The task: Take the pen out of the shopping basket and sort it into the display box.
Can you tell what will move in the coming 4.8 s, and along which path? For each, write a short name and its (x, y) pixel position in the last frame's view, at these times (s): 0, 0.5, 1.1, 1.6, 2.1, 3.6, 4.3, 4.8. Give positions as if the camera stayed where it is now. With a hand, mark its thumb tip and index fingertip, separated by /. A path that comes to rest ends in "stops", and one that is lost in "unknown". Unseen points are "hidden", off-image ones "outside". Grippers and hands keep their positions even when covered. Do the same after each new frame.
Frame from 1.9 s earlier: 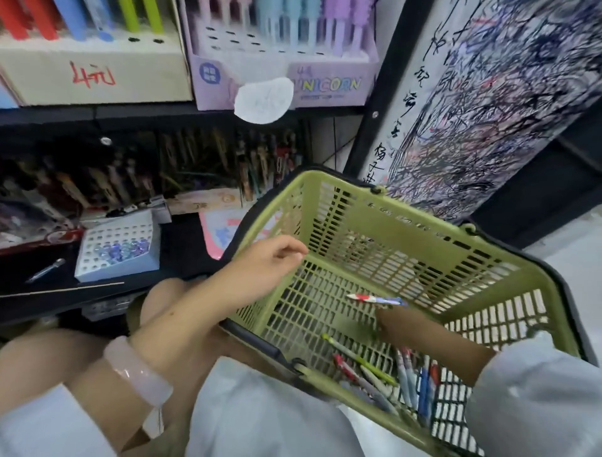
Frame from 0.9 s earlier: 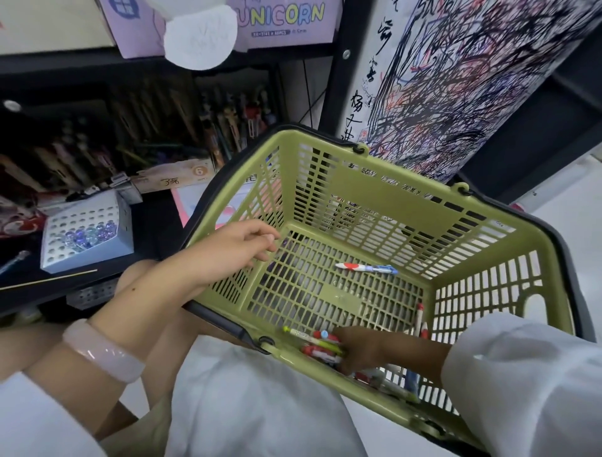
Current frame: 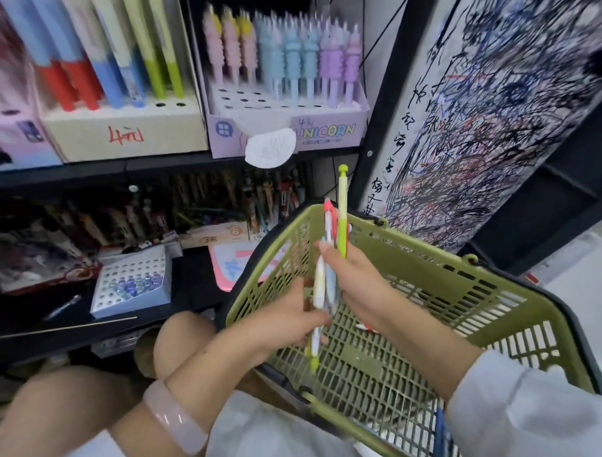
slim green pen with ball top: (342, 215) (304, 215) (269, 190) (224, 208) (150, 193) (139, 23) stops
white and green retractable pen: (318, 306) (269, 256) (249, 234) (183, 218) (93, 189) (3, 193) outside outside
red pen with pale blue grip: hidden hidden hidden hidden (140, 209) (74, 200) outside outside
red pen with pale blue grip: hidden hidden hidden hidden hidden (76, 265) outside outside
left hand: (332, 310)/(326, 277) (276, 237)/(291, 234) (261, 221)/(283, 217) (216, 218)/(226, 207) (148, 189)/(147, 181) (54, 176)/(68, 174) outside outside
right hand: (314, 240)/(307, 248) (284, 245)/(281, 232) (260, 211)/(248, 199) (216, 211)/(189, 210) (144, 158)/(133, 184) (65, 136)/(34, 130) outside outside

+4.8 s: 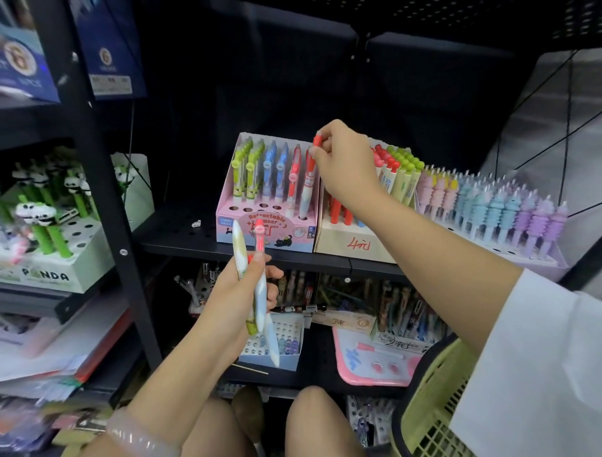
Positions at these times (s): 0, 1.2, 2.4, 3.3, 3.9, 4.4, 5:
white and green retractable pen: (242, 264) (226, 265) (214, 267) (218, 258) (223, 215) (250, 155) (254, 176)
red pen with pale blue grip: (309, 179) (306, 193) stops
red pen with pale blue grip: (260, 273) (284, 171) (283, 168) (283, 168) (283, 168) (283, 168) hidden
red pen with pale blue grip: (267, 318) (248, 306) (272, 147) (265, 182) (265, 187) stops
left hand: (262, 250)/(271, 259) (243, 247)/(255, 243) (224, 247)/(236, 258) (210, 237)/(229, 239) (196, 226)/(202, 220) (198, 245)/(198, 229) (242, 275)/(255, 266)
right hand: (314, 140)/(316, 135) (288, 134)/(297, 139) (281, 106)/(281, 108) (258, 158)/(263, 140) (242, 195)/(237, 187) (249, 111)/(256, 108) (265, 159)/(260, 138)

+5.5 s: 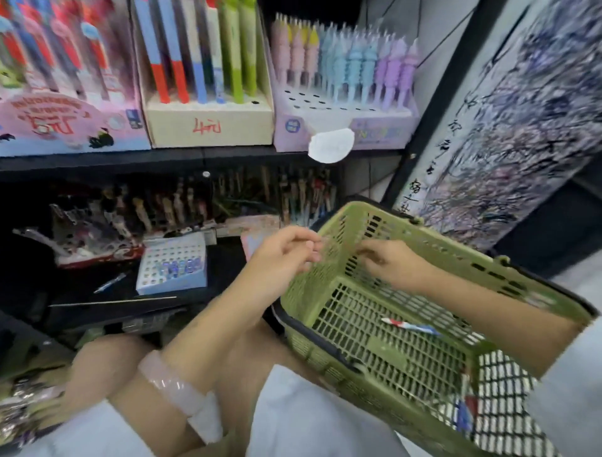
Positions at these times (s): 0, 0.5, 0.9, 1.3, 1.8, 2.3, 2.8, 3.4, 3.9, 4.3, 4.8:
blue and white pen with red grip: (410, 326) (405, 325) (400, 402) (397, 417) (406, 393) (413, 371) (375, 273) (347, 217) (257, 180) (200, 118) outside
red pen with pale blue grip: hidden hidden hidden hidden hidden hidden (384, 326) (351, 292) (291, 260) (223, 211) (64, 156)
light blue unicorn pen: hidden (403, 418) (403, 418) (391, 422) (400, 403) (408, 385) (358, 276) (319, 213) (222, 206) (195, 195) (23, 151)
cream and blue pen with pink top: (464, 396) (464, 396) (464, 396) (464, 396) (436, 378) (403, 356) (362, 329) (327, 285) (265, 268) (211, 253) (84, 220)
blue and white pen with red grip: hidden hidden hidden hidden hidden hidden (348, 292) (307, 246) (199, 213) (182, 208) outside
left hand: (308, 242)/(323, 241) (361, 289)/(373, 292) (369, 307)/(379, 307) (363, 303)/(373, 305) (360, 300)/(368, 303) (353, 290)/(364, 295) (347, 259)/(336, 260) (334, 217)/(350, 235) (211, 174)/(233, 187) (224, 187)/(219, 202) (58, 122)/(69, 146)
right hand: (359, 258)/(350, 253) (414, 343)/(406, 318) (417, 417)/(405, 404) (412, 445)/(408, 436) (457, 427)/(421, 406) (436, 397)/(425, 385) (342, 308)/(348, 305) (307, 243)/(311, 262) (241, 195)/(228, 208) (199, 133)/(175, 149) (79, 147)/(76, 166)

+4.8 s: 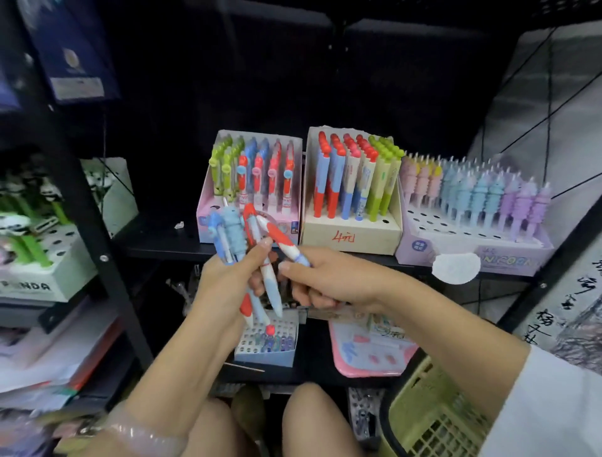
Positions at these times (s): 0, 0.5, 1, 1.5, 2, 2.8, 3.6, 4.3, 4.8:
blue and white pen with red grip: (293, 252) (263, 239) (255, 145) (261, 143) (263, 147) (263, 153) stops
red pen with pale blue grip: (264, 261) (227, 255) (210, 202) (213, 211) (211, 215) (215, 215) (246, 106) (212, 183) (213, 175)
light blue unicorn pen: (243, 254) (209, 223) (180, 176) (187, 186) (185, 188) (189, 188) (194, 204) (184, 208) (226, 167)
cream and blue pen with pink top: (258, 306) (238, 278) (220, 251) (203, 226) (200, 229) (199, 229) (203, 235) (186, 244) (201, 218)
blue and white pen with red grip: (229, 259) (194, 233) (173, 190) (177, 196) (174, 200) (177, 200) (178, 207) (163, 210) (183, 201)
left hand: (270, 239)/(268, 253) (238, 215)/(244, 219) (205, 166)/(209, 173) (205, 175)/(212, 189) (202, 178)/(209, 194) (208, 177)/(220, 191) (196, 182)/(201, 189) (181, 185)/(195, 189) (198, 169)/(217, 176)
right hand: (279, 258)/(276, 273) (246, 243)/(246, 265) (271, 125)/(270, 130) (244, 144)/(265, 143) (247, 142)/(269, 142) (234, 129)/(234, 135) (256, 51)/(261, 46) (198, 155)/(210, 148) (222, 112)/(225, 117)

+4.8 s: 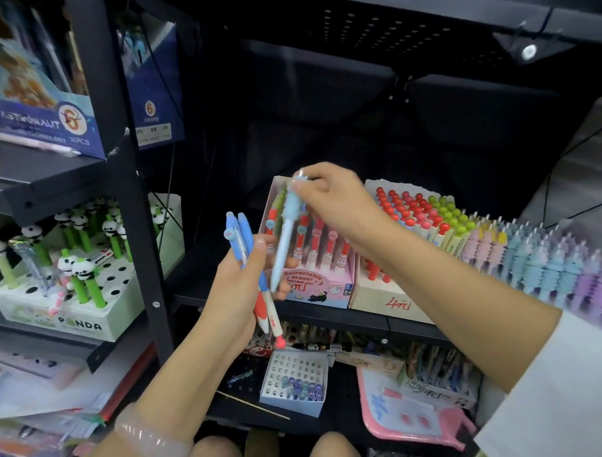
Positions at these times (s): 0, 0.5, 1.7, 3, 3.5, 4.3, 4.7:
light blue unicorn pen: (287, 229) (493, 235) (545, 267) hidden hidden hidden hidden
cream and blue pen with pink top: (265, 292) (402, 311) (477, 312) (467, 237) (466, 255) (472, 249) (475, 246)
blue and white pen with red grip: (245, 267) (390, 295) (449, 314) (322, 282) (336, 283) (333, 169) (308, 195)
left hand: (265, 237)/(279, 240) (414, 275)/(428, 268) (471, 293)/(476, 299) (330, 255)/(341, 255) (335, 273)/(343, 265) (281, 252)/(283, 228) (273, 266)/(272, 237)
right hand: (292, 177)/(291, 178) (507, 189)/(516, 198) (527, 240)/(530, 232) (460, 208)/(470, 209) (457, 243)/(468, 250) (343, 134)/(351, 133) (301, 185)/(306, 179)

